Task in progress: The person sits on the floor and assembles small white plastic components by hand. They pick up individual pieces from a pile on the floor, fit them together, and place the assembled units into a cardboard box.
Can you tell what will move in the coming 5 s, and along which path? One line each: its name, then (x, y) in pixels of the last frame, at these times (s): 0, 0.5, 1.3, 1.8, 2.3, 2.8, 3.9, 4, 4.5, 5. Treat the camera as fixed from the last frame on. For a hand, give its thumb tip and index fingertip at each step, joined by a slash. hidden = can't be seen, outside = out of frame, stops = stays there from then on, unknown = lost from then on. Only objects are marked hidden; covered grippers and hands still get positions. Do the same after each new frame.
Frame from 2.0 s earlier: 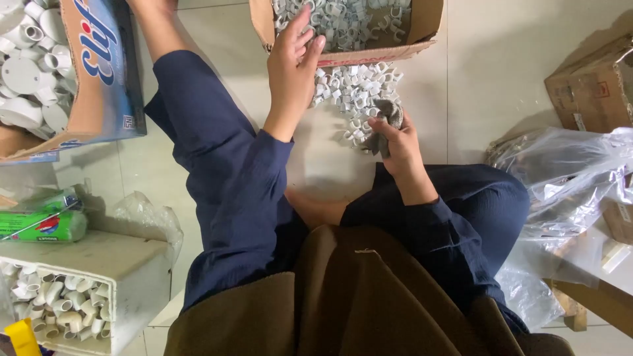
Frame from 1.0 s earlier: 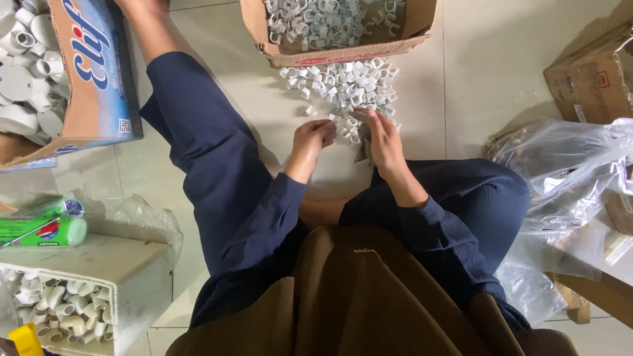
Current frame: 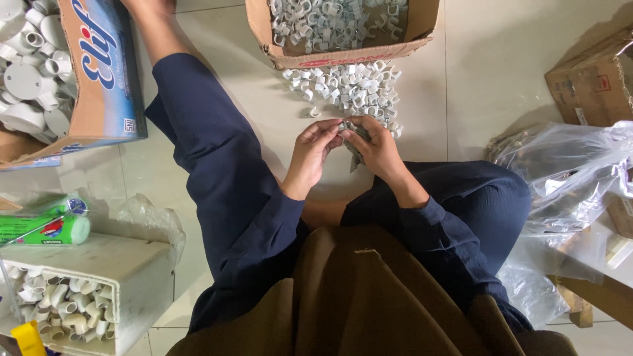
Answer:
grey cloth rag: (358, 140) (346, 139) (356, 146) (374, 146) (373, 135) (352, 140) (350, 142) (349, 143) (340, 136) (344, 141)
white plastic pipe clip: (343, 128) (333, 129) (346, 129) (320, 76) hidden hidden hidden hidden hidden hidden
white plastic pipe clip: (314, 112) (314, 112) (314, 112) (314, 113) (315, 114) (337, 132) (335, 133) (330, 136) (318, 129) (333, 129)
left hand: (338, 126)/(339, 118) (329, 126)/(333, 126) (339, 127)/(342, 123) (312, 81)/(312, 77) (309, 111)/(308, 112) (339, 130)/(339, 134) (330, 140)/(335, 138) (327, 134)/(332, 133) (312, 120)/(311, 117) (327, 127)/(329, 119)
right hand: (344, 132)/(344, 121) (337, 142)/(340, 133) (341, 137)/(344, 136) (369, 117)/(366, 128) (365, 125)/(367, 116) (359, 119)/(354, 110) (333, 142)/(341, 127) (337, 144)/(341, 132) (337, 139)/(335, 138) (331, 142)/(336, 123)

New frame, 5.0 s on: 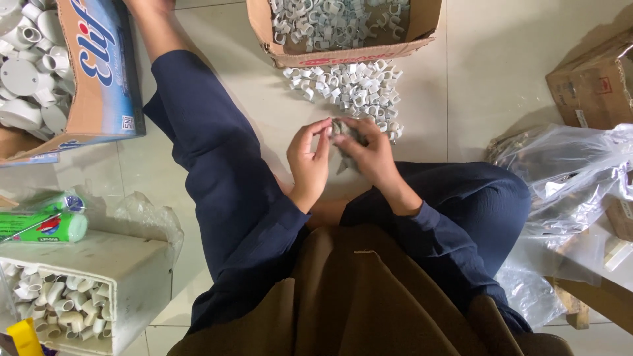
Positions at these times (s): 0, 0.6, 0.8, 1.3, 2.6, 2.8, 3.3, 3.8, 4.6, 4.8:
grey cloth rag: (345, 140) (344, 140) (345, 143) (349, 142) (368, 153) (355, 157) (362, 131) (370, 122) (376, 129) (357, 127)
white plastic pipe clip: (333, 129) (331, 127) (332, 127) (331, 130) (358, 121) (343, 126) (336, 106) (336, 106) (336, 134) (342, 142)
left hand: (328, 127)/(330, 118) (325, 133)/(325, 127) (325, 131)/(324, 126) (321, 130)/(318, 121) (361, 130)/(360, 115) (342, 134)/(341, 124) (364, 145)/(369, 129) (373, 169)/(379, 157) (336, 134)/(328, 137) (342, 135)/(343, 138)
right hand: (331, 141)/(337, 122) (334, 138)/(342, 127) (333, 138)/(344, 132) (340, 133)/(342, 120) (371, 131)/(363, 122) (364, 130)/(342, 139) (364, 121)/(358, 122) (376, 113)/(369, 112) (369, 123)/(376, 119) (356, 135)/(355, 126)

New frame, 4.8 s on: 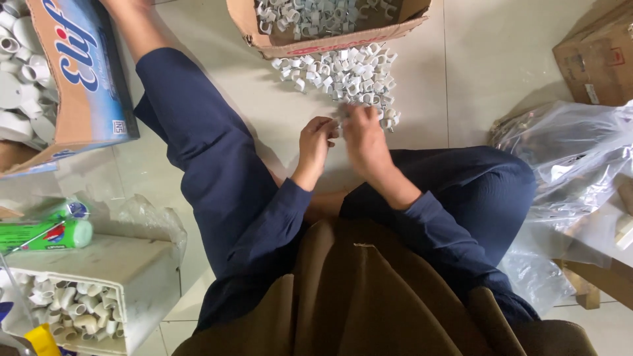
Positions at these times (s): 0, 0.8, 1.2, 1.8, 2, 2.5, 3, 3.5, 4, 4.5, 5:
grey cloth rag: (348, 113) (335, 131) (341, 140) (340, 136) (334, 141) (344, 124) (333, 135) (361, 144) (381, 119) (367, 129) (366, 128)
white plastic pipe clip: (335, 129) (320, 140) (331, 127) (326, 139) (312, 126) (323, 139) (319, 134) (324, 102) hidden hidden hidden
left hand: (335, 122)/(337, 125) (322, 130)/(324, 127) (322, 129)/(328, 132) (321, 136)/(326, 127) (302, 133)/(300, 121) (316, 138)/(318, 133) (314, 140)/(317, 137) (315, 97)/(310, 100) (305, 83)/(302, 80) (312, 114)/(299, 106) (315, 124)/(310, 118)
right hand: (347, 120)/(346, 111) (333, 141)/(321, 128) (336, 134)/(333, 120) (337, 141)/(334, 137) (326, 144)/(321, 141) (340, 128)/(337, 123) (326, 144)/(326, 132) (357, 126)/(355, 131) (376, 111)/(381, 108) (359, 120)/(362, 116) (356, 122)/(359, 116)

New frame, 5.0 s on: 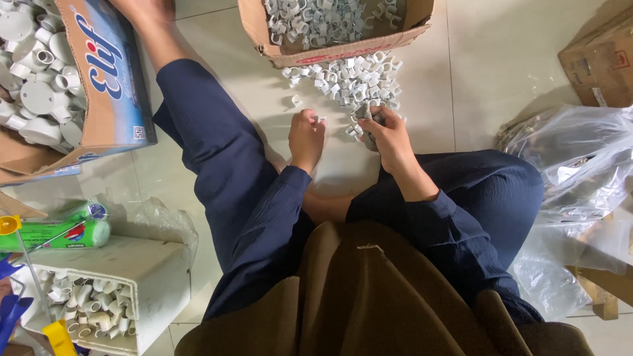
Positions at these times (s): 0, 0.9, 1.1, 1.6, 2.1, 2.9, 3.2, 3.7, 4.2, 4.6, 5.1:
grey cloth rag: (370, 127) (357, 128) (353, 129) (356, 140) (354, 139) (356, 139) (356, 146) (363, 132) (341, 126) (357, 117) (361, 121)
white plastic pipe clip: (319, 120) (340, 123) (342, 129) (341, 120) (330, 125) (339, 134) (337, 127) hidden hidden hidden hidden
white plastic pipe clip: (297, 101) (297, 101) (297, 101) (297, 101) (297, 101) (297, 101) (297, 101) (302, 103) (307, 104) (337, 132) (336, 132)
left hand: (320, 123)/(315, 117) (337, 132)/(336, 122) (335, 129)/(337, 125) (330, 122)/(329, 119) (319, 122)/(319, 119) (334, 131)/(337, 130) (328, 122)/(329, 119) (299, 77)/(295, 76) (302, 112)/(300, 114) (331, 140)/(334, 142) (328, 141)/(332, 140)
right hand: (360, 121)/(363, 115) (345, 127)/(354, 119) (345, 132)/(349, 121) (348, 124)/(347, 119) (344, 133)/(340, 128) (339, 142)/(342, 128) (348, 127)/(346, 140) (354, 127)/(360, 119) (330, 144)/(325, 121) (352, 123)/(343, 117) (346, 120)/(341, 111)

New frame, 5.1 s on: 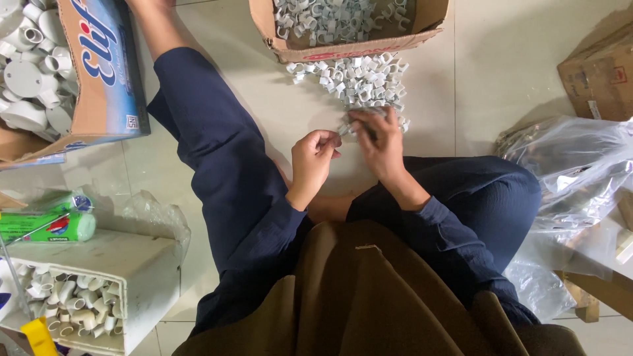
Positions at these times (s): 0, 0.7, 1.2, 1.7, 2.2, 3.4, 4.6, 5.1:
grey cloth rag: (370, 123) (353, 125) (358, 122) (348, 135) (381, 123) (370, 123) (354, 119) (357, 139)
left hand: (334, 141)/(339, 140) (332, 131)/(332, 126) (321, 128)/(322, 125) (324, 126)/(323, 124) outside (329, 128)/(326, 125) (337, 134)/(342, 132) (336, 130)/(339, 127)
right hand: (355, 121)/(350, 111) (346, 129)/(336, 122) (351, 125)/(345, 119) (333, 140)/(339, 132) (371, 122)/(383, 96) (362, 123)/(361, 113) (351, 129)/(341, 120) (339, 133)/(343, 121)

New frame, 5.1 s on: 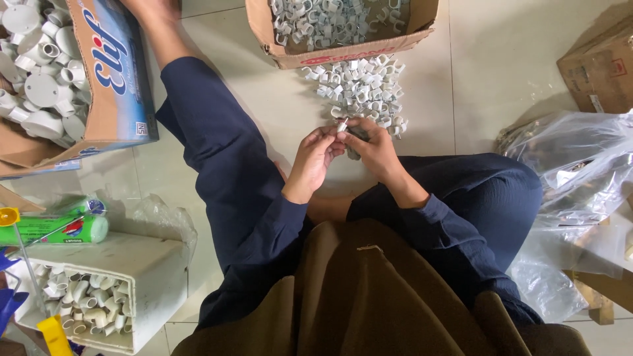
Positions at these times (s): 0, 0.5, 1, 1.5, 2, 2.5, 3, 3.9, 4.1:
grey cloth rag: (356, 139) (359, 146) (360, 148) (358, 142) (355, 121) (376, 127) (376, 133) (350, 126) (358, 141)
white plastic pipe clip: (342, 126) (348, 121) (350, 136) (338, 126) (332, 110) hidden hidden hidden hidden
left hand: (335, 132)/(338, 129) (342, 131)/(340, 119) (346, 133)/(351, 133) (333, 128)/(338, 130) (332, 110)/(330, 110) (337, 88)/(335, 88) (315, 97)/(316, 86) (334, 132)/(333, 134) (330, 135)/(329, 135)
right hand: (338, 135)/(341, 123) (344, 131)/(345, 138) (352, 124)/(353, 144) (356, 123)/(344, 116) (346, 131)/(343, 122) (371, 114)/(377, 110) (374, 112)/(372, 116) (349, 133)/(340, 127) (353, 128)/(346, 120)

